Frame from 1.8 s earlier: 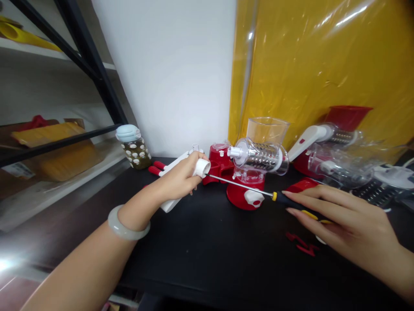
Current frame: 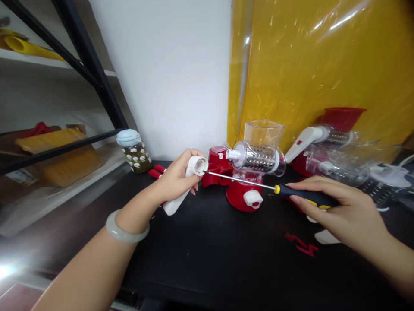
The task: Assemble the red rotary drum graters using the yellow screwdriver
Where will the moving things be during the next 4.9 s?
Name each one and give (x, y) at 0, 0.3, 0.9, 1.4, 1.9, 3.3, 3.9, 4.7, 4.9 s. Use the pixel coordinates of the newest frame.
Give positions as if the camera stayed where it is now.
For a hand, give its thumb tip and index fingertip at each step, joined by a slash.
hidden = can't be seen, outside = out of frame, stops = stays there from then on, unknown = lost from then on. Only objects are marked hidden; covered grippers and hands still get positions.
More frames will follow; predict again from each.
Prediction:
yellow and black screwdriver: (275, 188) (275, 187) (275, 189) (273, 193) hidden (267, 198) (266, 201) (264, 196) (263, 200)
left hand: (203, 178)/(203, 161) (204, 179)/(204, 162) (201, 180)/(205, 162) (199, 180)/(205, 164) (199, 179)/(205, 165) (198, 178)/(205, 164) (196, 177)/(203, 163) stops
right hand: (294, 197)/(290, 189) (297, 198)/(292, 191) (299, 199)/(289, 192) (302, 206)/(291, 193) unknown

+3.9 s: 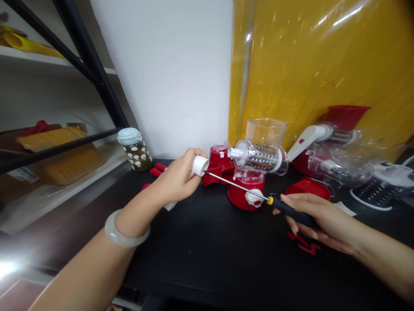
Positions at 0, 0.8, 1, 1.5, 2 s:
right hand: (280, 195)/(279, 213) (287, 210)/(279, 195) (281, 213)/(276, 196) (281, 210)/(271, 202) (278, 201)/(275, 217)

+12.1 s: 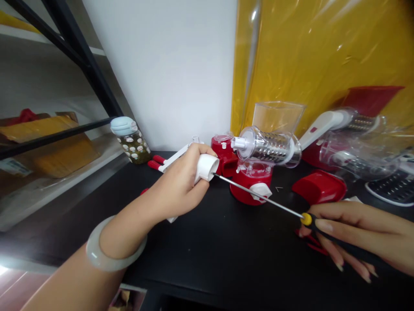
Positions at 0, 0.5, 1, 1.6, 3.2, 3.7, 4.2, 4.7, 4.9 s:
yellow and black screwdriver: (303, 218) (305, 206) (307, 193) (294, 206) (309, 198) (281, 227) (272, 227) (266, 217) (258, 226)
white crank handle with red grip: (193, 185) (192, 189) (192, 191) (190, 185) (188, 196) (190, 197) (193, 198) (200, 186) (200, 189)
left hand: (205, 178)/(215, 161) (205, 179)/(214, 162) (208, 181)/(213, 163) (202, 177)/(212, 160) (214, 182)/(213, 161) (220, 188)/(218, 166) (223, 193)/(221, 170) (214, 188)/(221, 169) (215, 188)/(221, 166)

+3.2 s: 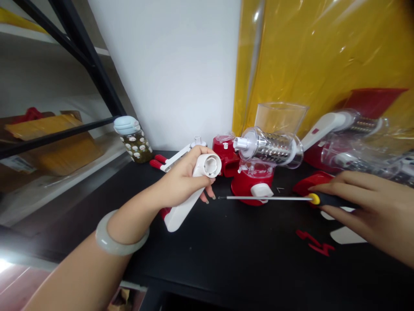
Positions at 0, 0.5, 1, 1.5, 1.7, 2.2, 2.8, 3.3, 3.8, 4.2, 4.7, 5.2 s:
yellow and black screwdriver: (310, 199) (282, 227) (273, 227) (268, 217) (271, 224) stops
white crank handle with red grip: (191, 194) (193, 196) (196, 196) (202, 185) (202, 188) (200, 185) (205, 191) (201, 184) (212, 180) (218, 179) (217, 175) (220, 176)
left hand: (217, 181)/(216, 161) (222, 188)/(220, 165) (225, 192)/(223, 170) (216, 187)/(223, 168) (218, 187)/(223, 166) (214, 185)/(221, 163) (215, 185)/(224, 167) (212, 178)/(216, 155) (217, 177)/(223, 155) (211, 170)/(212, 148) (210, 177)/(217, 151) (227, 191)/(233, 164)
right hand: (321, 202)/(311, 190) (292, 231)/(285, 219) (285, 229)/(277, 224) (284, 215)/(275, 208) (277, 210)/(262, 202) (226, 178)/(222, 179) (229, 181)/(226, 182) (227, 175)/(225, 176) (228, 174)/(227, 177) (218, 196)/(220, 179) (234, 179)/(230, 172) (237, 173)/(230, 176)

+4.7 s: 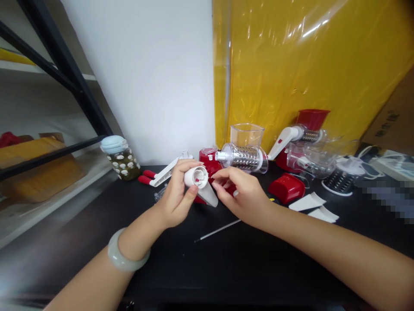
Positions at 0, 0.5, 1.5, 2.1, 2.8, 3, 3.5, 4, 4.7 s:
left hand: (196, 187)/(201, 167) (210, 197)/(213, 175) (214, 201)/(211, 177) (211, 200)/(209, 184) (213, 200)/(209, 191) (212, 199)/(209, 191) (213, 200)/(210, 193) (211, 200)/(211, 193) (215, 202)/(207, 186)
right hand: (215, 188)/(212, 182) (217, 183)/(212, 185) (214, 179)/(211, 183) (209, 185)/(212, 184) (207, 187)/(218, 190) (208, 184)/(219, 189) (207, 185)/(217, 188) (208, 185)/(219, 188) (215, 190)/(212, 190)

